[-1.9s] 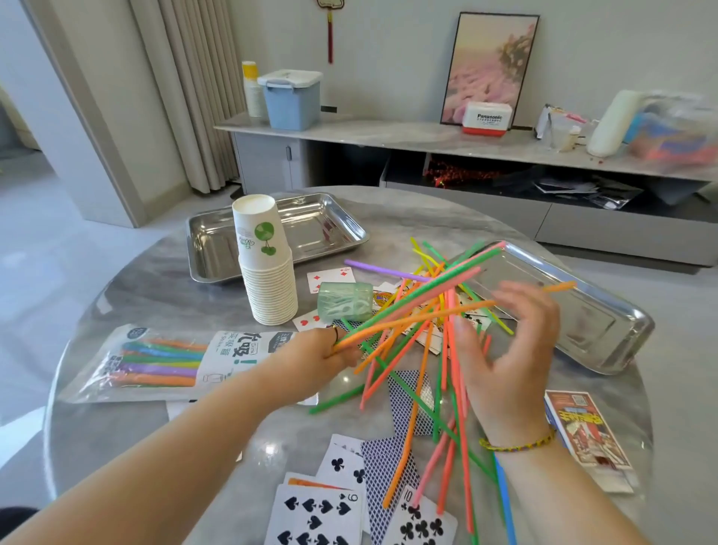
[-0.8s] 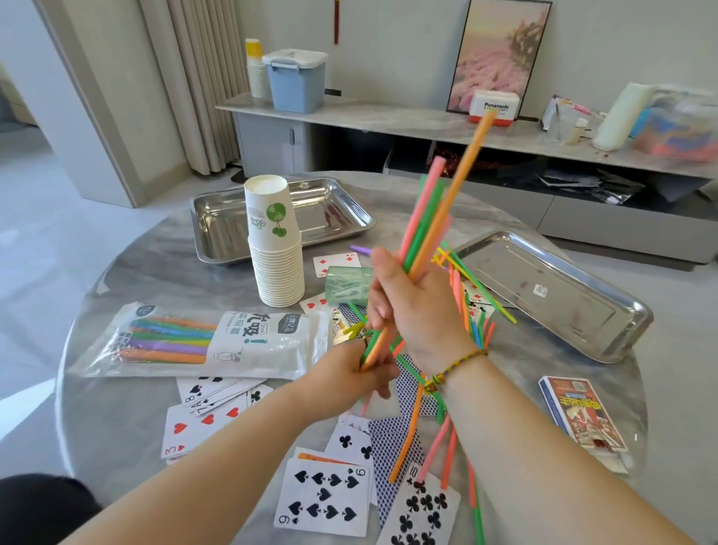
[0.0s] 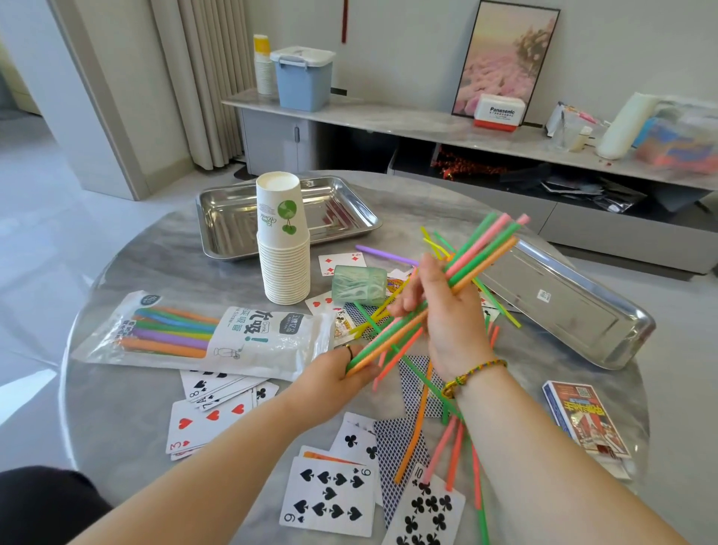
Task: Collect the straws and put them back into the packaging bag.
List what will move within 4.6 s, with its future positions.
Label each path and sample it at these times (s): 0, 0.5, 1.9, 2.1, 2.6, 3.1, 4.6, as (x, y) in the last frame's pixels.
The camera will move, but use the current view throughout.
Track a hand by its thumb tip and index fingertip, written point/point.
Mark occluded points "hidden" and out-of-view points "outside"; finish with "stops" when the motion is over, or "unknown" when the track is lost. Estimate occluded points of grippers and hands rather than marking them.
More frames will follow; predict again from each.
clear plastic straw packaging bag: (209, 337) (209, 337) (224, 330) (225, 337) (252, 365) (254, 371) (271, 366)
small bunch of orange, pink and green straws: (435, 294) (447, 342) (419, 359) (428, 358) (469, 370) (413, 371) (413, 367)
left hand: (381, 362)/(375, 374) (372, 361)/(349, 358) (314, 371)/(341, 278) (315, 380)/(341, 283) (359, 393)/(382, 299) (367, 384)/(383, 298) (384, 378)/(394, 294)
right hand: (415, 252)/(401, 301) (399, 374)/(393, 334) (398, 350)/(393, 333) (410, 359)/(414, 359) (418, 368)/(413, 362) (426, 360)/(436, 296) (483, 301)/(456, 323)

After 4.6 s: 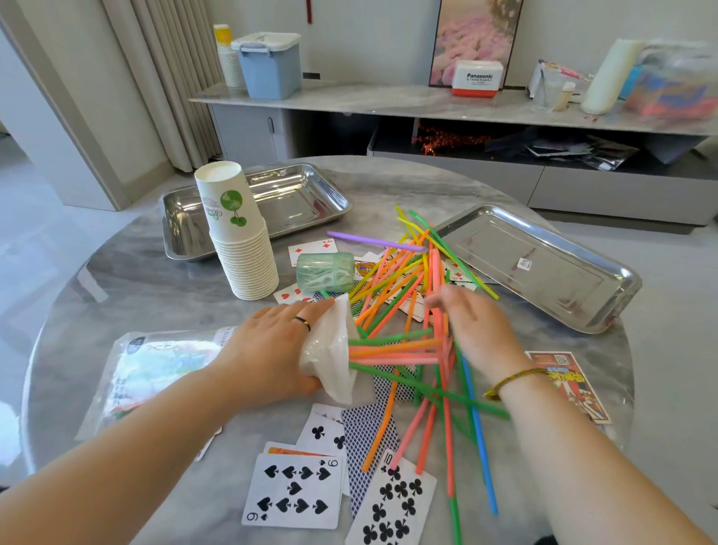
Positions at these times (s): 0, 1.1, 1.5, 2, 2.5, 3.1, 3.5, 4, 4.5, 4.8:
clear plastic straw packaging bag: (213, 365) (214, 367) (209, 366) (217, 362) (218, 357) (204, 348) (155, 339) (162, 343) stops
small bunch of orange, pink and green straws: (376, 352) (359, 348) (347, 350) (359, 342) hidden hidden hidden hidden hidden hidden
large bunch of multicolored straws: (445, 382) (445, 382) (445, 382) (445, 382) (445, 382) (445, 382) (439, 368) (426, 360) (433, 356) (436, 345)
green straw: (429, 390) (429, 390) (418, 348) (392, 314) (359, 319) hidden hidden hidden hidden hidden
left hand: (343, 366)/(348, 278) (344, 364)/(346, 278) (337, 362)/(336, 274) (343, 352)/(344, 266) (352, 353)/(346, 259) (323, 344)/(329, 258) (269, 358)/(282, 283) (261, 362)/(258, 282) (267, 357)/(260, 286) (270, 352)/(260, 283)
right hand: (442, 276)/(419, 302) (414, 370)/(416, 350) (407, 344)/(409, 351) (460, 276)/(457, 243) (372, 321)/(367, 285) (343, 342)/(341, 289) (430, 321)/(456, 298) (405, 306)/(449, 292) (415, 303)/(428, 308) (427, 294)/(428, 307)

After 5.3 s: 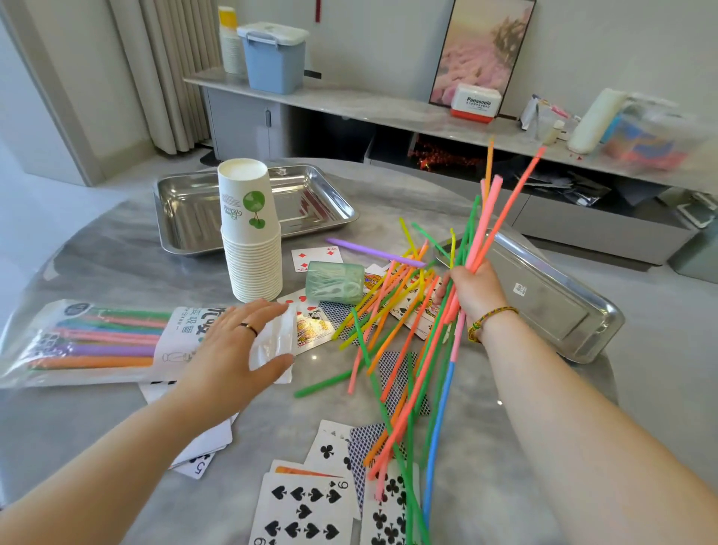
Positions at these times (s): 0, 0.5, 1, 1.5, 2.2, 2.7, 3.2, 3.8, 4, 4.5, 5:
large bunch of multicolored straws: (447, 320) (484, 256) (479, 265) (449, 281) (422, 309) (458, 310) (602, 311) (598, 290) (589, 294) (553, 310) (582, 313)
left hand: (294, 345)/(290, 288) (477, 349)/(453, 310) (435, 339)/(431, 357) (363, 378)/(362, 399) (425, 332)/(402, 356) (461, 373)/(458, 374) (543, 368)/(538, 380) (543, 343)/(555, 354) (556, 361)/(553, 360) (529, 361)/(531, 363) (514, 365)/(514, 361)
right hand: (450, 275)/(442, 270) (483, 203)/(493, 196) (479, 193)/(481, 220) (476, 198)/(484, 212) (422, 259)/(422, 282) (442, 288)/(440, 281) (632, 279)/(582, 275) (570, 247)/(578, 284) (553, 268)/(564, 283) (527, 280)/(537, 305) (572, 256)/(588, 290)

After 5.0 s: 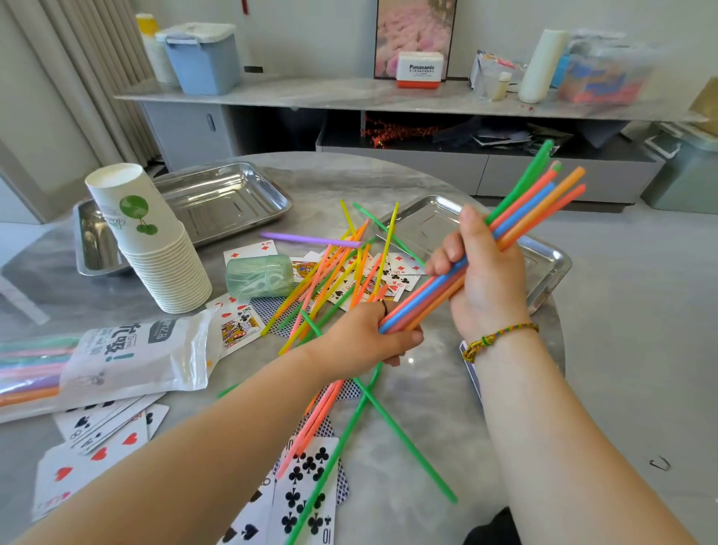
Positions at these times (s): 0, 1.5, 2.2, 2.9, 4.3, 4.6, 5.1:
clear plastic straw packaging bag: (79, 364) (79, 364) (69, 373) (103, 382) (130, 381) (143, 375) (130, 380)
large bunch of multicolored straws: (466, 264) (396, 288) (389, 289) (365, 278) (337, 291) (302, 313) (274, 324)
left hand: (424, 331)/(420, 327) (261, 351)/(259, 345) (200, 380)/(210, 290) (190, 417)/(204, 296) (244, 389)/(246, 270) (268, 392)/(260, 269) (257, 387)/(253, 270)
right hand: (455, 205)/(466, 239) (370, 258)/(359, 285) (366, 265)/(351, 289) (363, 232)/(346, 258) (395, 229)/(386, 242) (286, 285)/(278, 309) (276, 310)/(278, 319)

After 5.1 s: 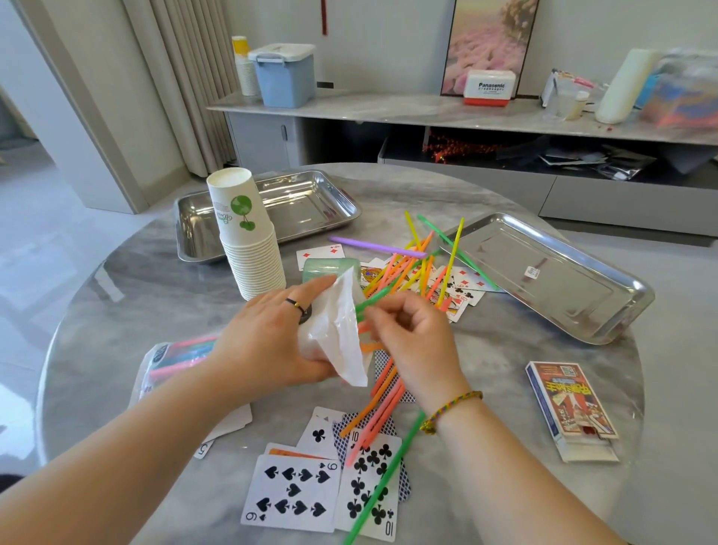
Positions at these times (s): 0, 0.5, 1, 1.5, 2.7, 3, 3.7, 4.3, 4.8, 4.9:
clear plastic straw packaging bag: (236, 354) (232, 354) (231, 354) (221, 355) (184, 341) stops
large bunch of multicolored straws: (361, 320) (359, 327) (356, 339) hidden hidden hidden hidden hidden hidden hidden
bunch of coral, orange and green straws: (384, 399) (384, 399) (384, 399) (384, 399) (384, 399) (384, 399) (432, 360) (430, 328) (436, 322) (437, 319)
left hand: (350, 374)/(343, 270) (345, 375)/(339, 277) (346, 376)/(341, 282) (330, 376)/(325, 282) (282, 370)/(295, 291) (316, 399)/(317, 325) (421, 427)/(407, 351) (399, 357)/(391, 342) (430, 351)/(410, 338) (429, 347)/(410, 327)
right hand: (362, 308)/(368, 316) (364, 310)/(357, 304) (352, 318)/(338, 317) (326, 355)/(327, 350) (417, 367)/(399, 330) (435, 376)/(444, 370) (434, 371)/(462, 384) (431, 335)/(449, 354) (439, 338)/(426, 344) (436, 339)/(420, 342)

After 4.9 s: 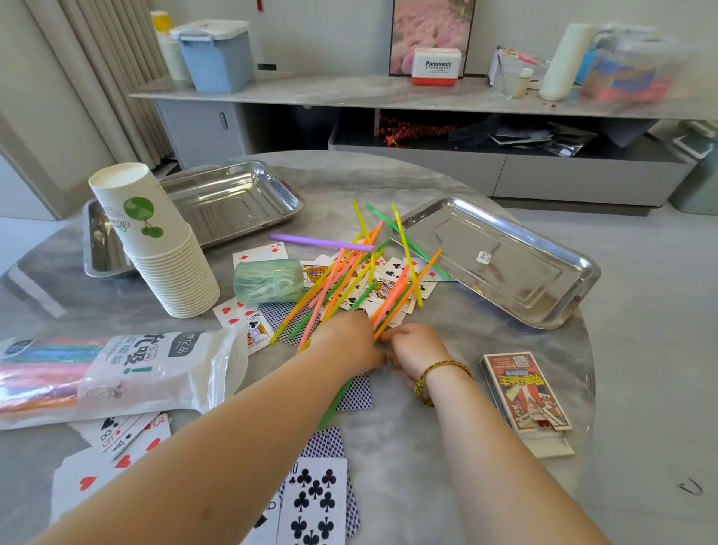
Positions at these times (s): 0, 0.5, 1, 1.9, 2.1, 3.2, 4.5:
clear plastic straw packaging bag: (95, 375) (95, 375) (95, 375) (95, 375) (95, 375) (95, 375) (44, 363)
bunch of coral, orange and green straws: (370, 329) (354, 289) (409, 276) (279, 251) (250, 284) (307, 317) (258, 338)
left hand: (379, 349)/(359, 328) (349, 307)/(341, 321) (412, 334)/(404, 340) (346, 356)/(336, 367) (327, 375)/(317, 384) (329, 407)/(321, 415) (184, 377)/(195, 301)
right hand: (387, 340)/(371, 344) (395, 304)/(385, 314) (356, 250)/(368, 253) (250, 220)/(244, 233) (224, 259)/(217, 269) (288, 311)/(285, 339) (288, 363)/(304, 379)

